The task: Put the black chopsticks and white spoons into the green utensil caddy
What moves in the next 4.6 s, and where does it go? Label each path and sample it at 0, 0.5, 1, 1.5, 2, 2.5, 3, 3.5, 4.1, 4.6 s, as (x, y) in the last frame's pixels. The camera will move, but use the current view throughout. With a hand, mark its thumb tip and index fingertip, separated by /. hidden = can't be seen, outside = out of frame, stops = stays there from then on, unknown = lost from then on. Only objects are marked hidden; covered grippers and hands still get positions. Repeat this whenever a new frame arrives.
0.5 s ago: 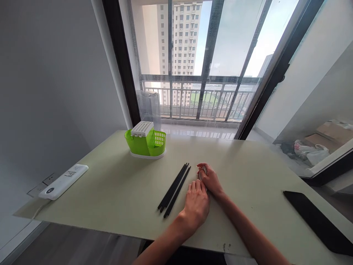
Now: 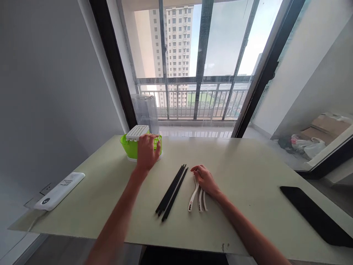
green utensil caddy: (138, 146) (155, 145) (191, 147) stops
left hand: (160, 143)/(160, 138) (157, 134)/(155, 131) (201, 139)/(196, 134) (168, 136)/(171, 135) (146, 152)/(149, 156) (148, 155)/(151, 159) (150, 155)/(152, 159) (147, 153)/(150, 157) (153, 158)/(155, 163) (156, 163)/(158, 167)
right hand: (195, 171)/(191, 172) (194, 174)/(190, 174) (193, 174)/(190, 175) (194, 174)/(191, 175) (196, 171)/(194, 169) (170, 199)/(171, 206) (172, 200)/(172, 208) (173, 202)/(176, 205) stops

